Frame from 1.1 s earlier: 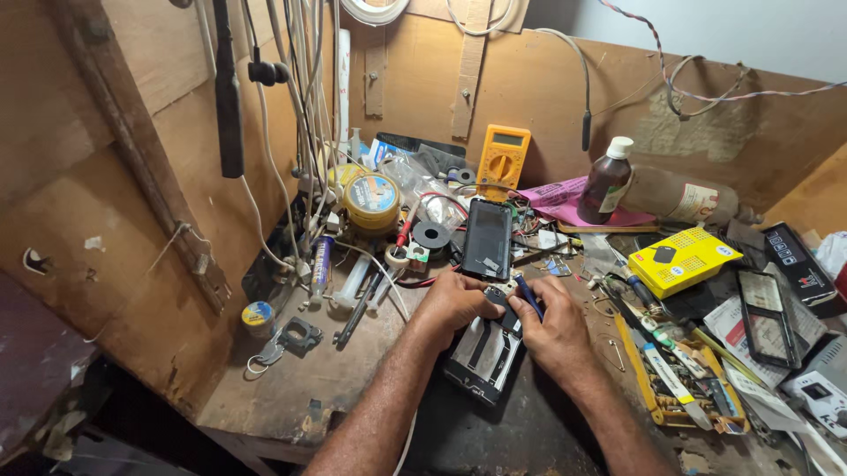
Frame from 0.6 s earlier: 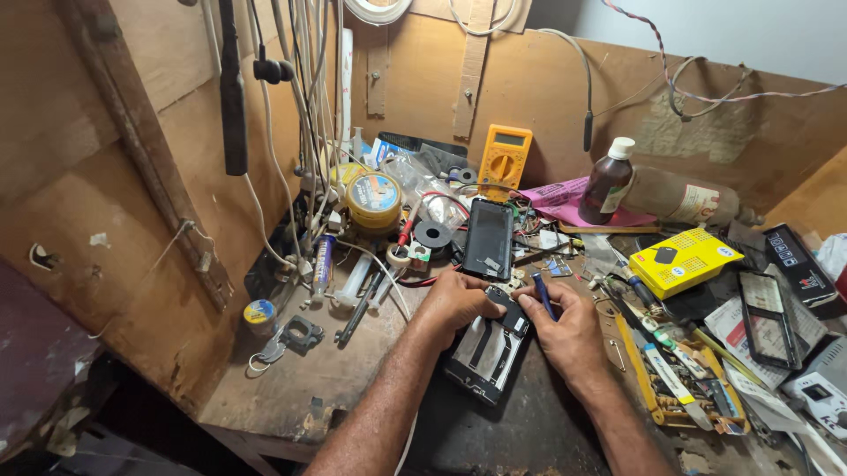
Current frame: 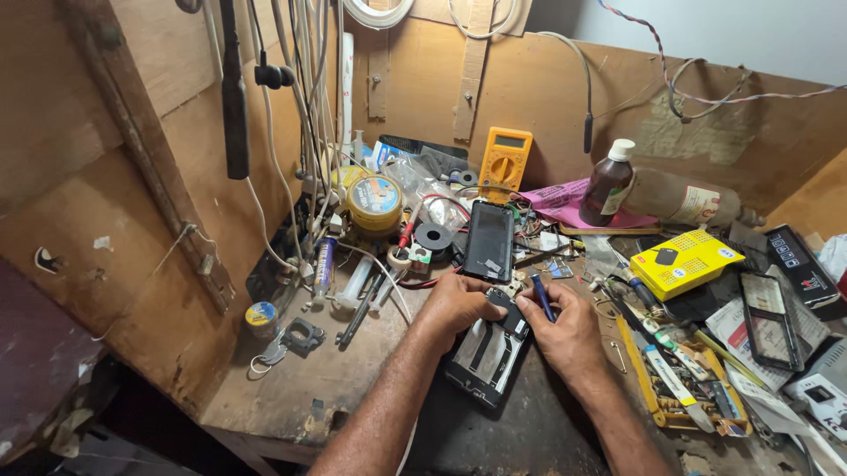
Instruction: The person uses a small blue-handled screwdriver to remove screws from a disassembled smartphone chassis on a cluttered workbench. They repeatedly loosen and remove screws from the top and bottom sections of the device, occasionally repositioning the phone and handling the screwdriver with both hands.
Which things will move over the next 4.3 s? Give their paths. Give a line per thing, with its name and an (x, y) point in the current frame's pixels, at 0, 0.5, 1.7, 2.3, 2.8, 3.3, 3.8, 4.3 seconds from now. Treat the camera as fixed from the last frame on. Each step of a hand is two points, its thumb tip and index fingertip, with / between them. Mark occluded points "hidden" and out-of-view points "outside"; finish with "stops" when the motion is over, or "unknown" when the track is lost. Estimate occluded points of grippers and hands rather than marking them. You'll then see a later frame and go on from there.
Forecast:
small blue-handled screwdriver: (543, 296) (544, 296) (531, 296) (543, 296) (539, 294) (541, 295) (540, 295) (588, 266)
right hand: (521, 301)/(526, 296) (521, 301)/(525, 300) (518, 298)/(523, 298) (526, 299)/(529, 295) (518, 297)/(529, 299) (519, 297)/(529, 300) (517, 300)/(528, 302) (568, 264)/(560, 265)

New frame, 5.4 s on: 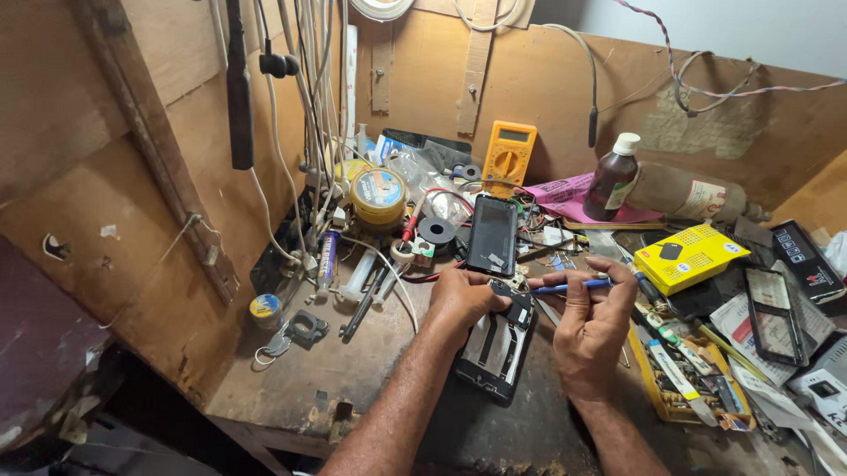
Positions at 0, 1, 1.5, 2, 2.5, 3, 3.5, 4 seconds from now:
small blue-handled screwdriver: (566, 287) (551, 277) (554, 264) stops
right hand: (573, 278)/(589, 261) (545, 264)/(563, 263) (532, 263)/(556, 248) (533, 268)/(550, 251) (529, 267)/(557, 254) (533, 271)/(553, 253) stops

